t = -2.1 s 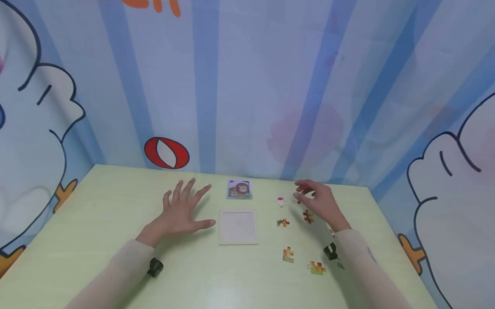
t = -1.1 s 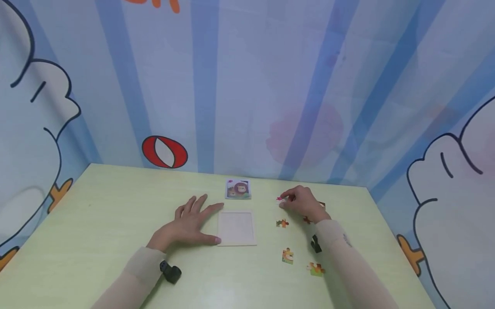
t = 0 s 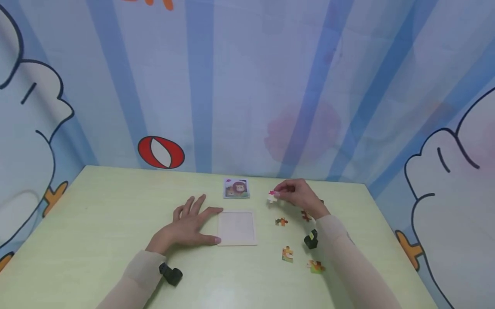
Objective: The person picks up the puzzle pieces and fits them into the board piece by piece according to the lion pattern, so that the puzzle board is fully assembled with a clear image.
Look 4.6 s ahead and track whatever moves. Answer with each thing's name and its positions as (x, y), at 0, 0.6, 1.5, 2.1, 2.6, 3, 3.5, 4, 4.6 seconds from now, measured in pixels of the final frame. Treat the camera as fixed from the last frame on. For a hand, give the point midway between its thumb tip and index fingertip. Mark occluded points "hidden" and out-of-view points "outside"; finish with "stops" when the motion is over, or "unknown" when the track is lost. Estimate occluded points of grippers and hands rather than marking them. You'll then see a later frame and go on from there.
white puzzle piece with pink flower: (272, 197) (251, 205) (228, 218) stops
right hand: (272, 191) (253, 196) (231, 209) (229, 209) (230, 209) (233, 206) (260, 188) (288, 187) (293, 194)

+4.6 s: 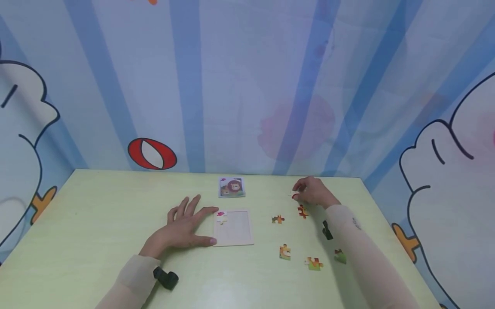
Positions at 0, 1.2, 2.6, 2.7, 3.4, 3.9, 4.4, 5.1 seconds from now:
white puzzle piece with red mane: (296, 194) (261, 197) (231, 216) stops
right hand: (289, 191) (260, 191) (233, 208) (234, 208) (232, 210) (232, 209) (232, 207) (261, 188)

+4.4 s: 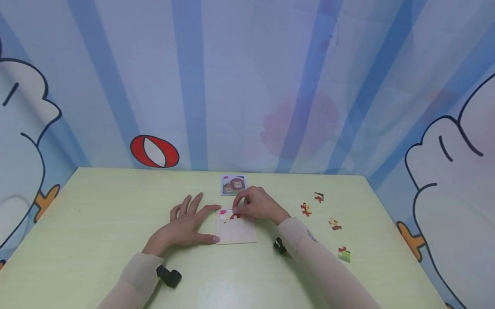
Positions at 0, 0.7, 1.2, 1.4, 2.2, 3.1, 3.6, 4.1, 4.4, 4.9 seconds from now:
puzzle piece with dark corner and red mane: (319, 197) (319, 197) (319, 197) (319, 197) (319, 195) (300, 194) (280, 196) (262, 200) (251, 207) (245, 214)
right hand: (235, 206) (264, 186) (296, 183) (303, 184) (313, 192) (295, 187) (277, 190) (260, 193) (249, 199) (244, 206)

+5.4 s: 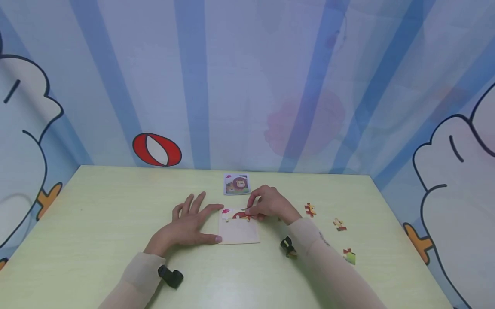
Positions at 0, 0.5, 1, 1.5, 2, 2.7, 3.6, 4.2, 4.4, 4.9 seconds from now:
dark green and orange puzzle piece: (284, 218) (284, 218) (284, 218) (284, 218) (284, 218) (282, 213) (263, 198) (244, 209) (241, 213) (231, 221)
right hand: (247, 207) (247, 207) (250, 204) (268, 195) (280, 206) (282, 210) (263, 193) (245, 201) (242, 204) (235, 212)

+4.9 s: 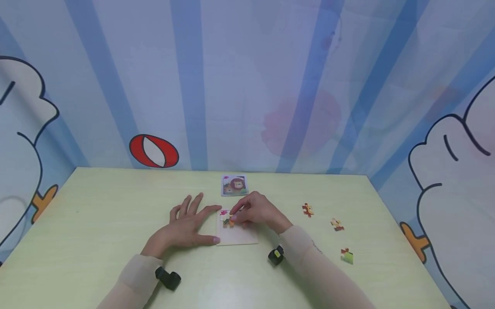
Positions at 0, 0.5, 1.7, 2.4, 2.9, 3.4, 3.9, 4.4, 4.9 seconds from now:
red and orange puzzle piece: (308, 209) (308, 209) (308, 209) (308, 209) (308, 209) (308, 209) (308, 209) (308, 207) (296, 204)
right hand: (233, 213) (229, 216) (231, 216) (231, 213) (252, 202) (280, 198) (299, 199) (300, 205) (291, 196)

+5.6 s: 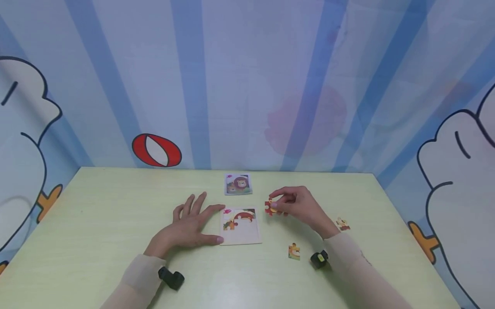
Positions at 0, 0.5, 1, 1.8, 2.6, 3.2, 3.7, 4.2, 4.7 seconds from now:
red and orange puzzle piece: (271, 208) (250, 218) (241, 224) stops
right hand: (268, 198) (248, 206) (240, 214) (239, 214) (252, 198) (289, 193) (319, 198) (334, 214) (334, 217)

